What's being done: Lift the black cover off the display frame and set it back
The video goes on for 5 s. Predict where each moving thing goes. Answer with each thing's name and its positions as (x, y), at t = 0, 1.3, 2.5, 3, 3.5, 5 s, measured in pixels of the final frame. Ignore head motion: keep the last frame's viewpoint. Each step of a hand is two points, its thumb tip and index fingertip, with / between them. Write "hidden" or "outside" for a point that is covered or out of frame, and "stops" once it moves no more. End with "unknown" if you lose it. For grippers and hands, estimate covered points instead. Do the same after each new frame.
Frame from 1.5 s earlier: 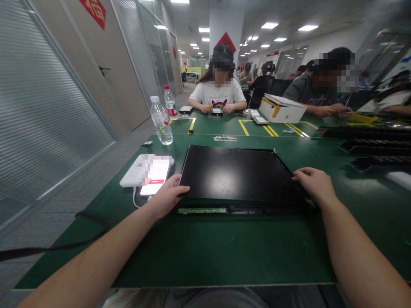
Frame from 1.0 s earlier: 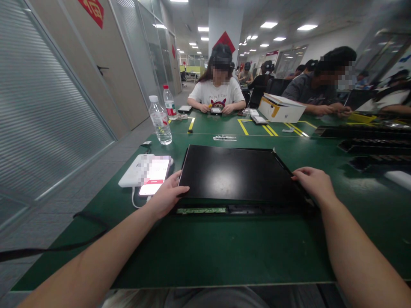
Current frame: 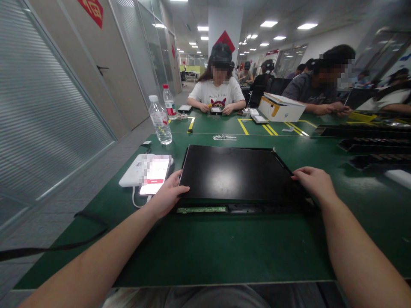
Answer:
left hand: (192, 189)/(189, 171) (193, 188)/(189, 173) (188, 187)/(188, 177) (187, 188)/(187, 177) (187, 188)/(187, 178) (185, 196)/(188, 181)

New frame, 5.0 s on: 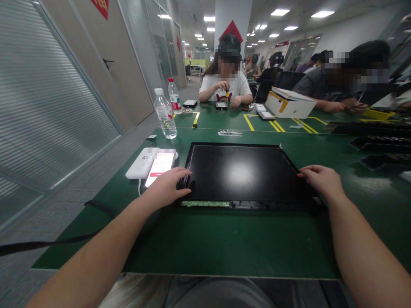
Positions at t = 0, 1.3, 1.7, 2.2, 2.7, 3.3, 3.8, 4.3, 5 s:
left hand: (190, 189)/(193, 175) (188, 196)/(198, 187) (188, 195)/(198, 189) (187, 180)/(191, 170) (184, 186)/(191, 173) (184, 187)/(192, 173) (185, 184)/(191, 173) (188, 183)/(193, 175) (185, 179)/(192, 174)

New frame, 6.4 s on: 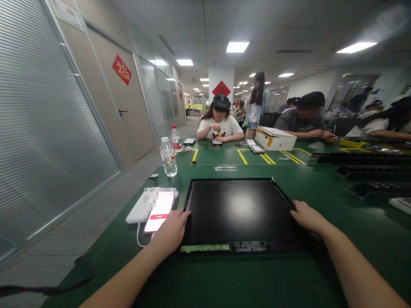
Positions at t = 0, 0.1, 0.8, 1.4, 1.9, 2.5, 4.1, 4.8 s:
black flat cover panel: (237, 209) (237, 209) (237, 209) (240, 210) (240, 206) (241, 208) (239, 201) (254, 201)
left hand: (181, 224)/(190, 213) (181, 224)/(190, 214) (182, 224)/(192, 213) (181, 223)/(194, 214) (188, 215)/(187, 202) (197, 220)/(196, 204) (193, 212)/(192, 191) (190, 208)/(193, 195)
right hand: (292, 210)/(290, 209) (292, 210)/(290, 210) (291, 210)/(290, 211) (291, 210)/(290, 209) (292, 208)/(290, 205) (293, 208)/(290, 204) (292, 201)/(288, 200) (308, 196)/(305, 197)

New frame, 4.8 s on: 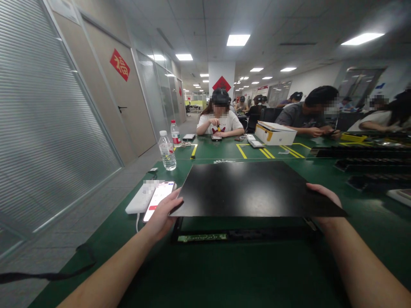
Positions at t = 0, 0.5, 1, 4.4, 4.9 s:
black flat cover panel: (247, 187) (295, 172) (332, 177) (291, 174) (261, 180)
left hand: (186, 197)/(190, 186) (199, 221)/(201, 202) (198, 223)/(202, 210) (198, 217)/(201, 207) (181, 193)/(182, 188)
right hand: (304, 186)/(300, 187) (329, 183)/(333, 181) (352, 190)/(365, 194) (321, 185)/(324, 181) (317, 186)/(312, 178)

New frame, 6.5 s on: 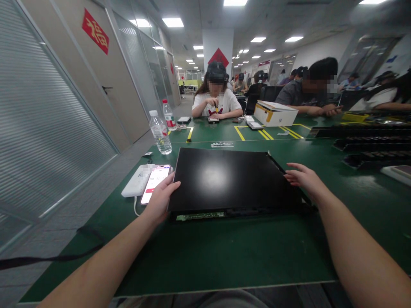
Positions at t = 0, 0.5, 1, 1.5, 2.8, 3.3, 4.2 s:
right hand: (284, 172)/(284, 165) (284, 172)/(284, 168) (284, 173)/(284, 171) (285, 174)/(284, 172) stops

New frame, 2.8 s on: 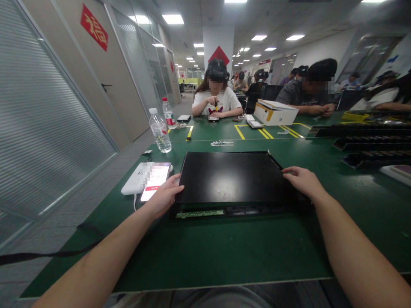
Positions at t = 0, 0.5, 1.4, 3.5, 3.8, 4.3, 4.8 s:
left hand: (187, 187)/(188, 174) (187, 188)/(187, 175) (187, 187)/(188, 174) (186, 193)/(188, 181) (187, 193)/(188, 180) (188, 200)/(189, 184) (187, 209)/(192, 188)

